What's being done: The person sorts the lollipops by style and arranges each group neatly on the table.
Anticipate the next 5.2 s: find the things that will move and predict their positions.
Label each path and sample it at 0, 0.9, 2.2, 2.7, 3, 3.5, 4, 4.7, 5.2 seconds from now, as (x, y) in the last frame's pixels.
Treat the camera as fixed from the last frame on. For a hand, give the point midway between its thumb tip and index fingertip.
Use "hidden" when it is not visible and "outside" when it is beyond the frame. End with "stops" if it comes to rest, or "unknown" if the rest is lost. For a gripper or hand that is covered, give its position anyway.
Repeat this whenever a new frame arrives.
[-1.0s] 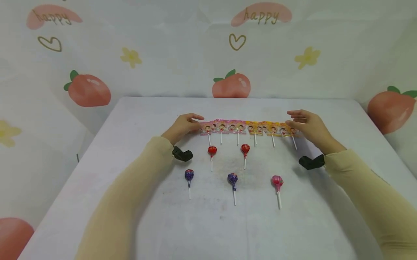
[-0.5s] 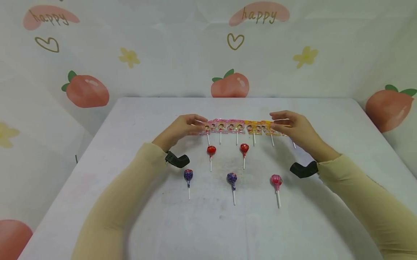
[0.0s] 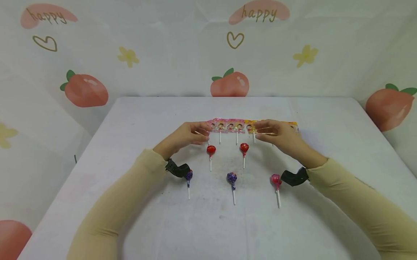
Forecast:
red round lollipop: (211, 153) (212, 153) (212, 153) (211, 152) (210, 148) (200, 143) (199, 150) stops
left hand: (208, 135) (211, 148) (212, 151) (212, 150) (210, 144) (200, 140) (199, 148) stops
right hand: (254, 132) (242, 146) stops

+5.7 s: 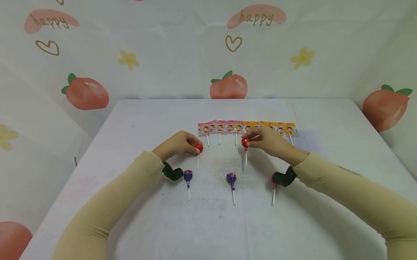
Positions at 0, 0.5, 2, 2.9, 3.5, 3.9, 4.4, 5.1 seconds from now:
red round lollipop: (246, 147) (232, 136) (209, 152) stops
right hand: (243, 143) (230, 131) (205, 149) (205, 150) (205, 150) (205, 150) (208, 144) (222, 147)

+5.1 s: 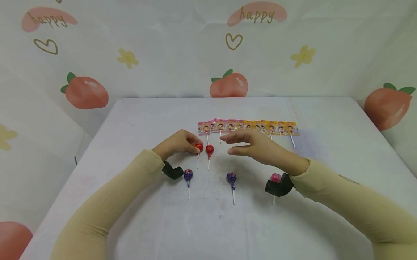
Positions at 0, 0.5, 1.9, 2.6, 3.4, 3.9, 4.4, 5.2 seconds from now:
purple round lollipop: (232, 182) (232, 182) (228, 175) (224, 146) (218, 153) stops
right hand: (223, 147) (225, 171) (224, 173) (220, 143) (214, 150) stops

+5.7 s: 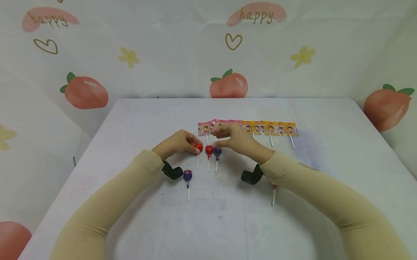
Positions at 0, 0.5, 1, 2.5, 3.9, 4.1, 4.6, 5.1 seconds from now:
purple round lollipop: (188, 180) (188, 180) (188, 180) (189, 179) (219, 145) (222, 143) (227, 146) (228, 151)
right hand: (209, 140) (193, 153) (186, 173) (187, 175) (216, 140) (221, 138) (225, 142) (225, 147)

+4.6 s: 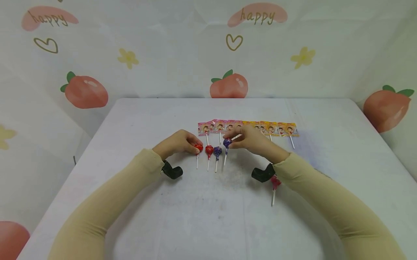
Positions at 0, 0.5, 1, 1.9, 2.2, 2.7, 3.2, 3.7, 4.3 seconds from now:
right hand: (225, 143) (225, 148) (224, 150) (224, 148) (228, 143) (244, 134) (269, 143) (273, 172) (273, 179)

